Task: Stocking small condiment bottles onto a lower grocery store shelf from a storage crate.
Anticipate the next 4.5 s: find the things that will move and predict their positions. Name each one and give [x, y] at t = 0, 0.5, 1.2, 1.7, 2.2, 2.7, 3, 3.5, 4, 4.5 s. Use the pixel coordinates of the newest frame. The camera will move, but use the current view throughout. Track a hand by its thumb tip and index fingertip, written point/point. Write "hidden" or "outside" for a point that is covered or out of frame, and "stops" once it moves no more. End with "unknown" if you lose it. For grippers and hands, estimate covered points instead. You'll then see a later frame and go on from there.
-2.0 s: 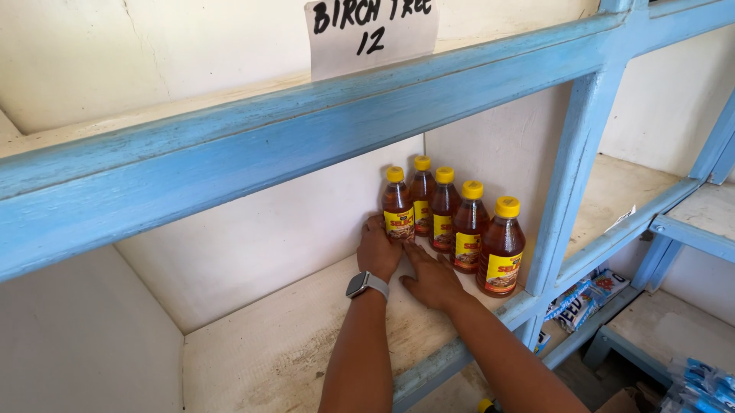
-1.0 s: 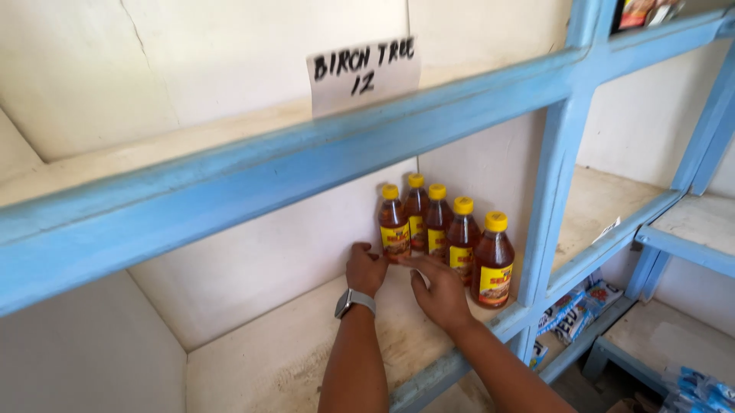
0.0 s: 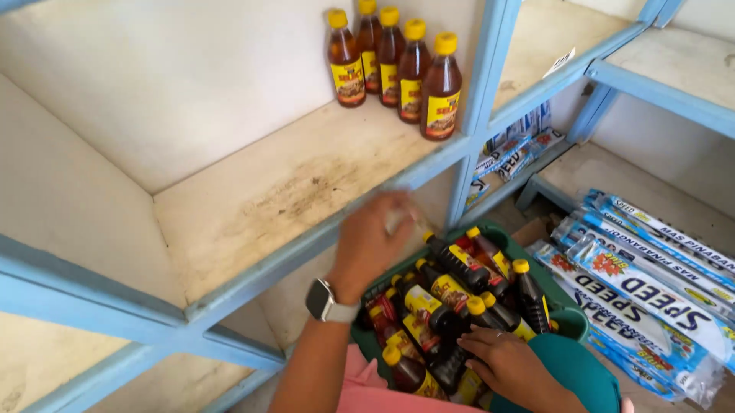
amber sauce bottle with yellow cap: hidden hidden [411, 332] [443, 302] [371, 139] [360, 117] [357, 90] [359, 76] [360, 75] [362, 71]
left hand: [413, 219]/[405, 195] [388, 326]/[390, 307] [402, 336]/[416, 318] [423, 301]/[441, 274] [373, 172]/[347, 119] [371, 154]/[345, 119] [367, 133]/[340, 105] [374, 113]/[344, 88] [365, 125]/[342, 100] [363, 127]/[345, 96]
right hand: [470, 366]/[457, 341] [473, 377]/[461, 356] [468, 367]/[456, 344] [423, 303]/[445, 245] [368, 172]/[390, 120] [367, 150]/[387, 114] [364, 138]/[379, 105] [366, 124]/[383, 95] [368, 129]/[377, 97] [368, 135]/[375, 101]

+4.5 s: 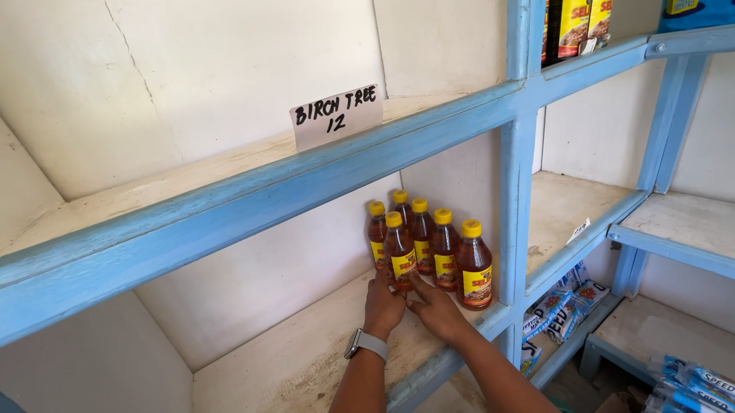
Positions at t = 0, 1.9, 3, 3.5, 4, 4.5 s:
amber sauce bottle with yellow cap: [401, 250] [412, 261] stops
left hand: [402, 294]/[385, 266] [386, 283]/[371, 259] outside outside outside/[533, 406] outside/[531, 398]
right hand: [408, 302]/[412, 271] outside unknown

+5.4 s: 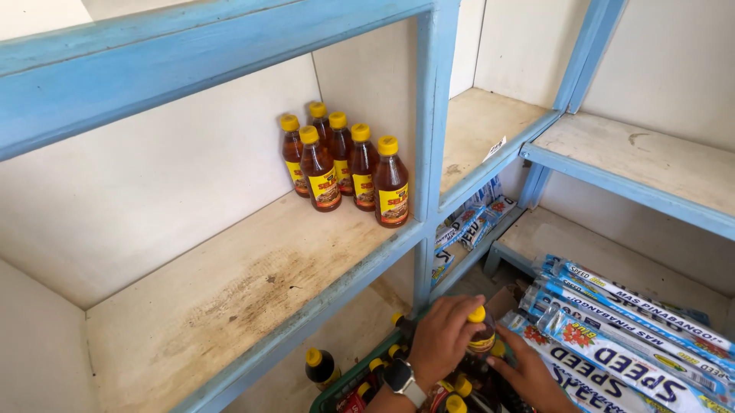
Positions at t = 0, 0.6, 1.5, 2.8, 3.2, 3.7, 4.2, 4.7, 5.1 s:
amber sauce bottle with yellow cap: [479, 333] [356, 240] [333, 211] [340, 190] [341, 190] stops
left hand: [483, 326]/[482, 300] [382, 278]/[361, 205] [340, 247]/[315, 225] [355, 255]/[336, 213] [356, 256]/[337, 213] [337, 231]/[333, 214] outside/[442, 412] outside outside
right hand: [489, 360]/[494, 323] [368, 269]/[379, 218] [347, 244]/[359, 211] [353, 233]/[365, 198] [357, 233]/[366, 198] [465, 320]/[457, 290] [473, 388]/[472, 376] [458, 396]/[458, 390] outside

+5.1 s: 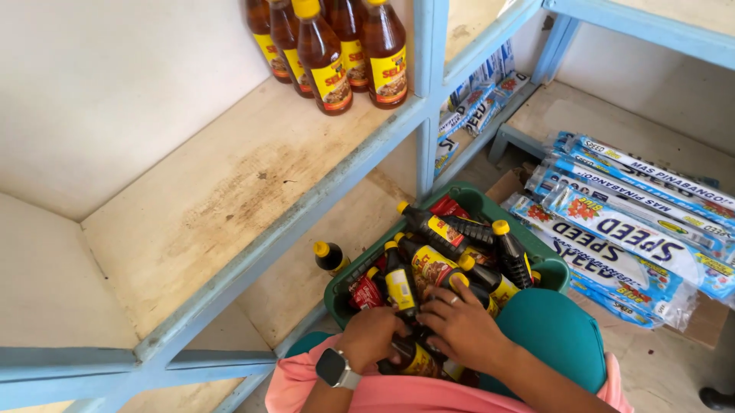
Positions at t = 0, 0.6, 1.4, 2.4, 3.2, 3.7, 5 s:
amber sauce bottle with yellow cap: [409, 357] [328, 240] [287, 145] [360, 95] [359, 87] [358, 83] [356, 78]
left hand: [393, 362]/[404, 336] [358, 291]/[373, 261] [307, 194]/[274, 162] [367, 158]/[343, 120] [369, 159]/[342, 116] [373, 159]/[343, 113] [377, 169]/[327, 118]
right hand: [433, 345]/[420, 318] [335, 256]/[320, 196] [309, 175]/[311, 125] [382, 134]/[388, 86] [371, 128]/[385, 85] [373, 126]/[388, 79] [410, 219]/[406, 185]

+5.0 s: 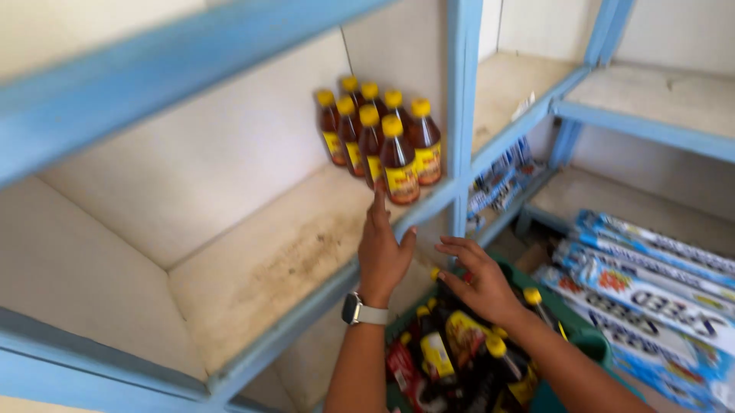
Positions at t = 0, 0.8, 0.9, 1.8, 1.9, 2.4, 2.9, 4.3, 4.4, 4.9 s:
amber sauce bottle with yellow cap: hidden hidden hidden [441, 372] [439, 371] [436, 366] [458, 346] [314, 170] [314, 166] [309, 141]
left hand: [415, 230]/[375, 188] [474, 372]/[473, 364] [455, 352]/[451, 340] [428, 322]/[424, 329] [428, 319]/[425, 324] [428, 312]/[418, 313] [454, 343]/[438, 322] [340, 203]/[310, 185] [339, 197]/[308, 181] [331, 171]/[302, 161]
right hand: [443, 275]/[439, 245] [491, 337]/[487, 322] [488, 342]/[484, 327] [492, 362]/[481, 329] [493, 364]/[480, 330] [493, 366]/[480, 332] [485, 360]/[476, 326] [339, 208]/[337, 172] [340, 207]/[336, 166] [341, 200]/[331, 165]

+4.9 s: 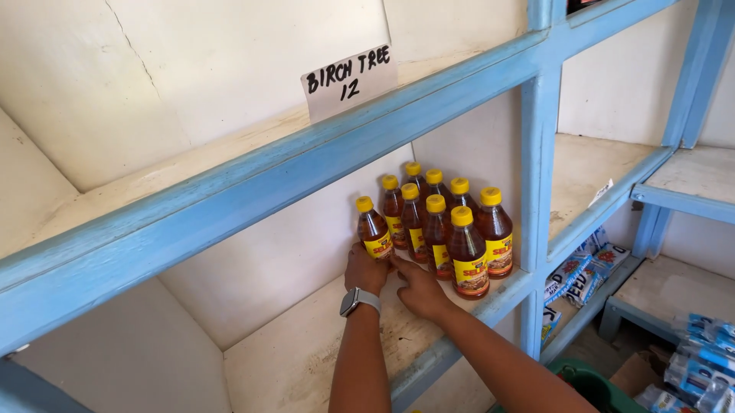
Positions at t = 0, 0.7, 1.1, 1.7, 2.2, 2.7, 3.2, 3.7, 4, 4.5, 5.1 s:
left hand: [392, 259]/[363, 246] [374, 257]/[361, 248] [373, 259]/[367, 245] [374, 258]/[366, 246] [348, 236]/[343, 224] [380, 284]/[377, 282] outside outside outside outside outside
right hand: [403, 291]/[393, 253] [382, 297]/[388, 252] [375, 292]/[386, 257] [372, 290]/[387, 254] [402, 319]/[395, 289] outside outside outside outside outside outside

